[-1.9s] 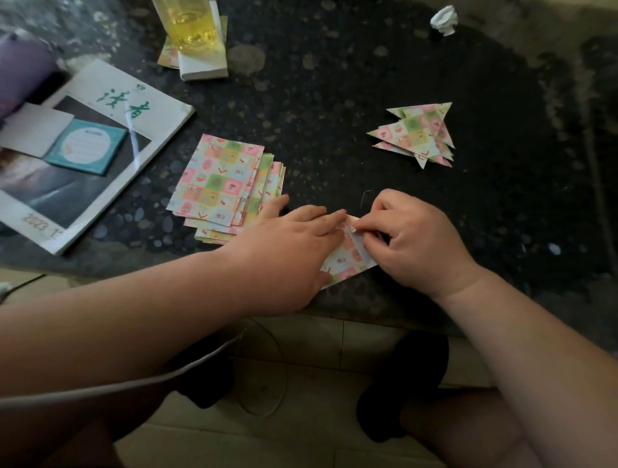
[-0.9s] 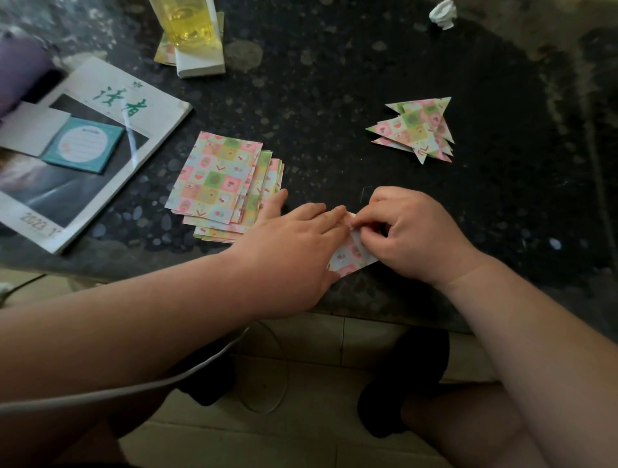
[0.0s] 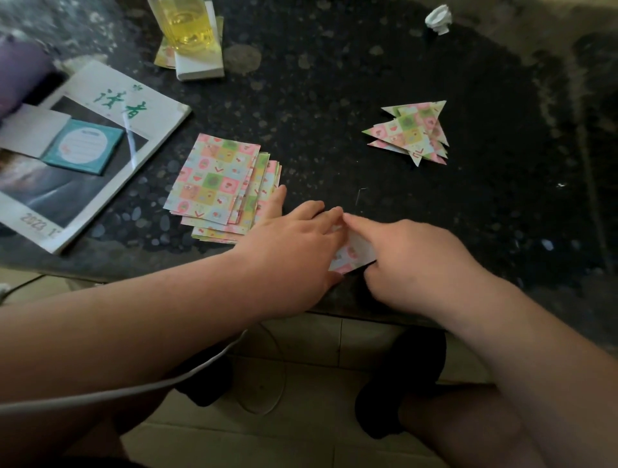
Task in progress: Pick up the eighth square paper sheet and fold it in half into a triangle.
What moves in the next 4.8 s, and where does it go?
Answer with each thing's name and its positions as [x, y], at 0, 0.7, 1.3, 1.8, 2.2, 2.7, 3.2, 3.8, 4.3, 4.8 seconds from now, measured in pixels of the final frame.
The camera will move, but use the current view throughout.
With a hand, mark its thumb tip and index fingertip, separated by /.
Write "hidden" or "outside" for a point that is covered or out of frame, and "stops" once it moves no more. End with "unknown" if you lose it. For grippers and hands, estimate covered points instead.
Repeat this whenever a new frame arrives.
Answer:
pink and green patterned paper sheet: [350, 253] [345, 247] [349, 244] [338, 256] [351, 248] [354, 259] [347, 285] [372, 291] [400, 213] [380, 217]
left hand: [348, 267]/[353, 216] [366, 268]/[351, 217] [361, 244]/[347, 217] [347, 225]/[337, 218] [367, 194]/[364, 212] [371, 190]/[373, 208] [355, 208]/[361, 229] [354, 213]/[366, 235] [391, 270]/[364, 165] [376, 269]/[373, 176]
right hand: [364, 259]/[336, 197] [369, 282]/[370, 205] [365, 268]/[364, 224] [340, 221]/[360, 219] [362, 203]/[363, 210] [385, 210]/[387, 221] [362, 216]/[365, 229] [364, 228]/[375, 243] [424, 167]/[430, 181] [399, 175]/[404, 177]

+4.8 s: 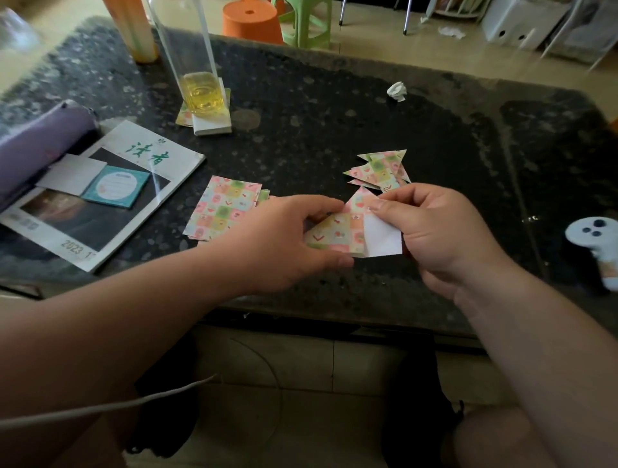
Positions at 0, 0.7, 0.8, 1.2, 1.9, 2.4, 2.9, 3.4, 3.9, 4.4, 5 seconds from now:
pink and green patterned paper sheet: [357, 230] [356, 228] [354, 227] [352, 224] [335, 223] [353, 237] [342, 226] [352, 206] [359, 211] [371, 217] [367, 244]
left hand: [355, 264]/[350, 201] [355, 255]/[353, 193] [350, 256]/[355, 201] [343, 239]/[348, 205] [328, 199]/[324, 197] [343, 252]/[325, 242] [345, 213]/[342, 229] [333, 204]/[335, 212] [321, 209]/[323, 212] [312, 208]/[331, 207] [330, 222]/[321, 207]
right hand: [368, 201]/[372, 201] [366, 201]/[370, 203] [368, 204]/[372, 207] [366, 204]/[370, 208] [354, 218]/[360, 226] [359, 214]/[361, 220] [351, 221]/[349, 221] [351, 217]/[348, 218] [359, 215]/[353, 215] [378, 211]/[369, 208] [395, 216]/[368, 233]

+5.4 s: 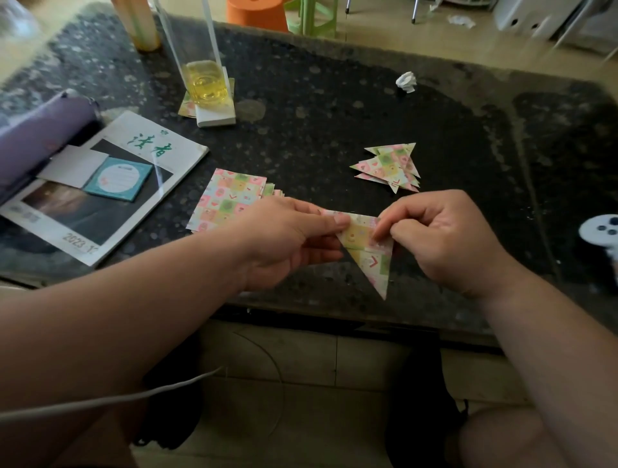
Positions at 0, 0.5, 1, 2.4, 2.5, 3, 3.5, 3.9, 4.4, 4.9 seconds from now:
pink and green patterned paper sheet: [369, 246] [373, 263] [363, 263] [367, 222] [364, 220] [333, 248] [344, 226] [355, 224] [332, 245] [335, 254]
left hand: [349, 223]/[346, 231] [353, 228]/[362, 239] [346, 212]/[356, 231] [351, 248]/[359, 215] [343, 241]/[358, 204] [319, 229]/[326, 217] [316, 234]/[342, 206] [331, 241]/[349, 199] [333, 209]/[327, 219] [344, 238]/[342, 251]
right hand: [389, 221]/[371, 238] [366, 226]/[364, 234] [356, 223]/[356, 230] [380, 199]/[367, 219] [379, 208]/[369, 206] [358, 257]/[360, 256] [377, 239]/[372, 232] [389, 229]/[383, 221] [362, 260]/[347, 257] [347, 255]/[339, 258]

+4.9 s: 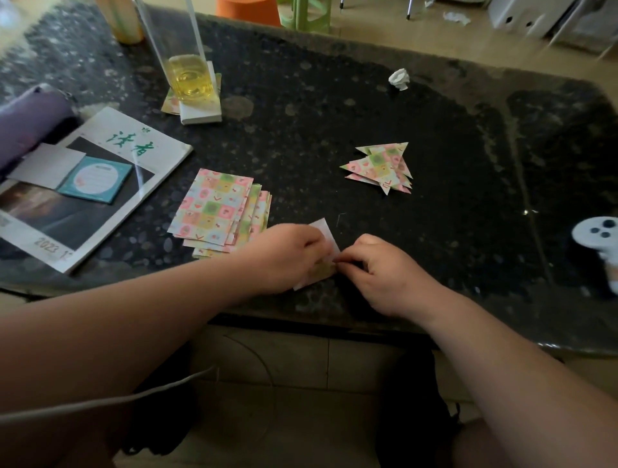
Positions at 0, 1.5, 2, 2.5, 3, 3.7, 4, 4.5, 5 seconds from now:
pink and green patterned paper sheet: [323, 259] [304, 261] [301, 263] [300, 265] [298, 265] [299, 265] [299, 264] [294, 256] [304, 259]
left hand: [332, 242]/[330, 255] [351, 364]/[338, 281] [341, 373]/[332, 289] [324, 375]/[313, 294] [319, 377]/[307, 293] [318, 373]/[309, 288] [313, 373]/[305, 295] [318, 303]/[325, 251] [299, 317]/[323, 254]
right hand: [336, 259]/[328, 263] [336, 285]/[336, 253] [334, 309]/[320, 254] [323, 324]/[313, 256] [331, 312]/[299, 268] [328, 321]/[305, 255] [329, 321]/[294, 259] [327, 334]/[289, 277] [327, 333]/[291, 277]

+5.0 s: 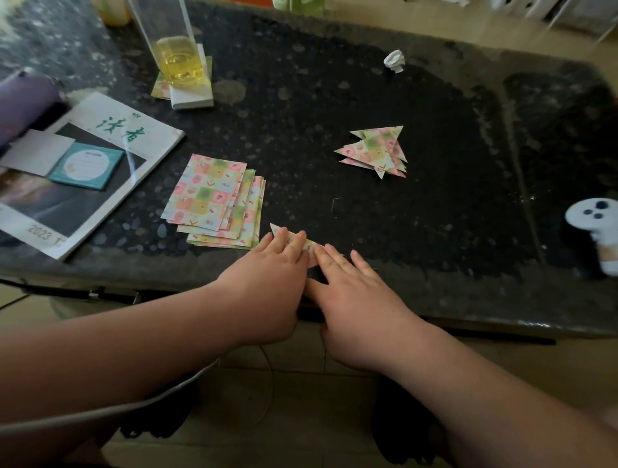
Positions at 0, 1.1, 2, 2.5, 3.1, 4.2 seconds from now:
pink and green patterned paper sheet: [298, 242] [298, 247] [310, 255] [315, 251] [328, 240] [311, 188]
left hand: [295, 300]/[318, 238] [271, 293]/[313, 241] [308, 227]/[310, 238] [308, 226]/[312, 237] [297, 210]/[275, 218] [310, 209]/[314, 218]
right hand: [322, 315]/[286, 260] [317, 256]/[329, 238] [326, 233]/[321, 242] [324, 218]/[326, 230] [353, 219]/[375, 234] [331, 216]/[347, 237]

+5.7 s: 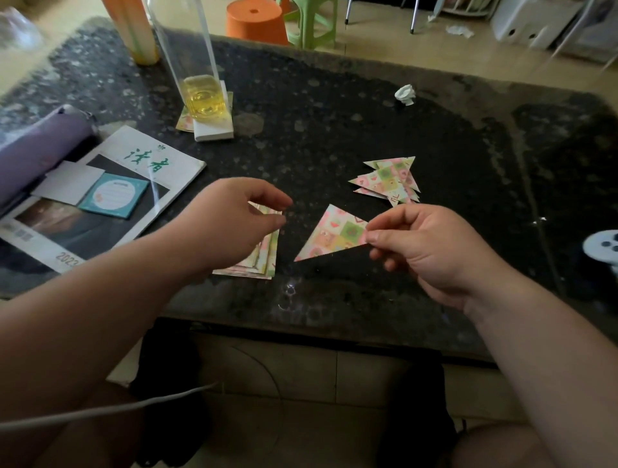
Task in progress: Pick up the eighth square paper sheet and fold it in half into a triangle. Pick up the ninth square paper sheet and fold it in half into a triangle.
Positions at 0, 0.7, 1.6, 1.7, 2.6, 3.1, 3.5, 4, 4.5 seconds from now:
pink and green patterned paper sheet: [338, 233] [388, 181] stops
pink and green patterned paper sheet: hidden [229, 205] [214, 217] [214, 216] [274, 209] [370, 248] [354, 252] [353, 233] [353, 232]
left hand: [283, 215]/[292, 206] [268, 249]/[250, 217] [246, 265]/[216, 211] [240, 257]/[217, 214] [255, 189]/[260, 179] [346, 222]/[331, 201] [359, 303]/[366, 264] [344, 252]/[345, 256] [348, 253]/[348, 230]
right hand: [366, 239]/[365, 233] [342, 204]/[342, 204] [249, 218]/[243, 215] [247, 218]/[244, 214] [294, 204]/[299, 187] [402, 234]/[419, 190] [378, 261]/[378, 249] [369, 266]/[370, 252] [367, 238]/[368, 224]

